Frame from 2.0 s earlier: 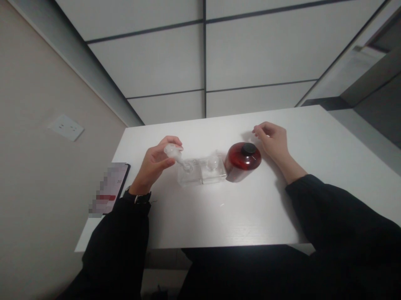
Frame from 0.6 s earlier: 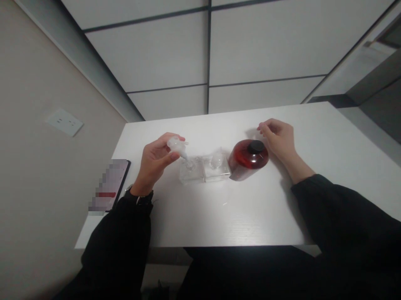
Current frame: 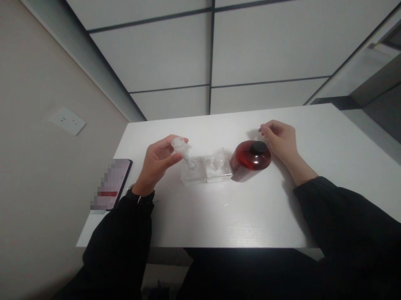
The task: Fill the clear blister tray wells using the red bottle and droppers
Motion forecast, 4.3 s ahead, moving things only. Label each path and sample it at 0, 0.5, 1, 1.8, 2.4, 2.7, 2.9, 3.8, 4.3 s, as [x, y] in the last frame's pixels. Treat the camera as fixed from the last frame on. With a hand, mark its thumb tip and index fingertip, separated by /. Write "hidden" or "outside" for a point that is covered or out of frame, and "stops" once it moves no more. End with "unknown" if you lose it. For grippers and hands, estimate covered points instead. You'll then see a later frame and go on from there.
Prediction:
left hand: [184, 156]/[186, 146] [186, 158]/[188, 148] [180, 153]/[178, 129] [181, 152]/[174, 131] [186, 158]/[184, 138] [188, 160]/[185, 141] [187, 160]/[185, 141] [176, 154]/[172, 133] [182, 156]/[178, 137]

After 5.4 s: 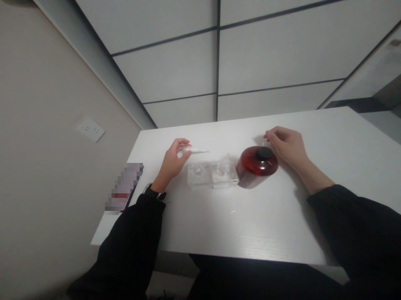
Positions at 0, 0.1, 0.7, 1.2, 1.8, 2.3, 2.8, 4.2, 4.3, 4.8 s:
left hand: [191, 151]/[188, 144] [191, 153]/[190, 144] [194, 156]/[196, 145] [212, 175]/[213, 155] [217, 187]/[218, 158] [219, 192]/[226, 159] [226, 173]/[229, 164] [226, 170]/[231, 156] stops

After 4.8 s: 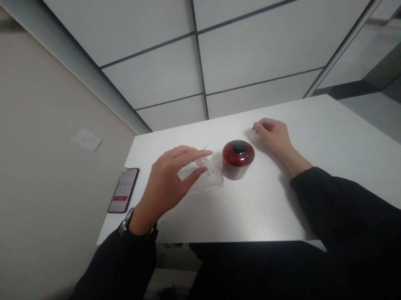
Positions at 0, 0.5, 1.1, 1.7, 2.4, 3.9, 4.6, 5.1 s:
white translucent pump head: [204, 162] [201, 159] [203, 161] [190, 154] [183, 145] [190, 148] stops
left hand: [205, 165]/[209, 152] [204, 166]/[209, 153] [205, 166]/[210, 154] [193, 157]/[194, 146] [181, 147]/[176, 143] [183, 151]/[185, 137] [183, 157]/[187, 139] [183, 157]/[186, 138]

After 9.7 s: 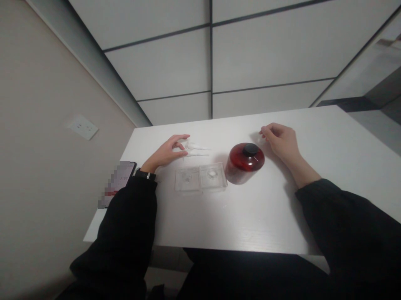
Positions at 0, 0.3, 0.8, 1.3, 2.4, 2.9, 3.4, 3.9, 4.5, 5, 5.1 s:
left hand: [187, 153]/[189, 138] [188, 152]/[190, 138] [187, 148]/[188, 136] [204, 159]/[205, 164] [202, 167]/[207, 161] [202, 168]/[202, 165] [202, 168]/[201, 168] [203, 169]/[203, 169] [202, 165]/[198, 173] stops

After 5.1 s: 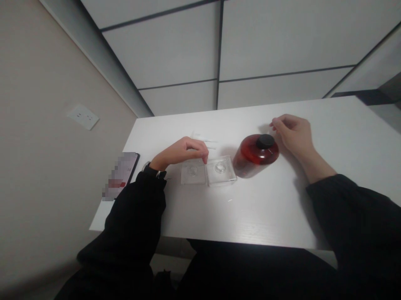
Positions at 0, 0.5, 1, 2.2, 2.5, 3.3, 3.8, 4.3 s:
red bottle with black cap: [256, 154] [256, 154] [256, 154] [257, 152] [268, 156] [279, 186] [286, 173] [277, 169]
left hand: [210, 156]/[203, 165] [209, 155]/[203, 165] [209, 155]/[204, 165] [200, 131]/[206, 132] [254, 153]/[282, 130] [310, 189]/[298, 179] [308, 183]/[305, 163] [293, 172]/[272, 159]
right hand: [272, 120]/[272, 129] [272, 120]/[271, 128] [272, 120]/[271, 128] [260, 171]/[249, 136] [268, 182]/[264, 137] [275, 213]/[280, 161] [276, 198]/[296, 151] [264, 190]/[289, 151]

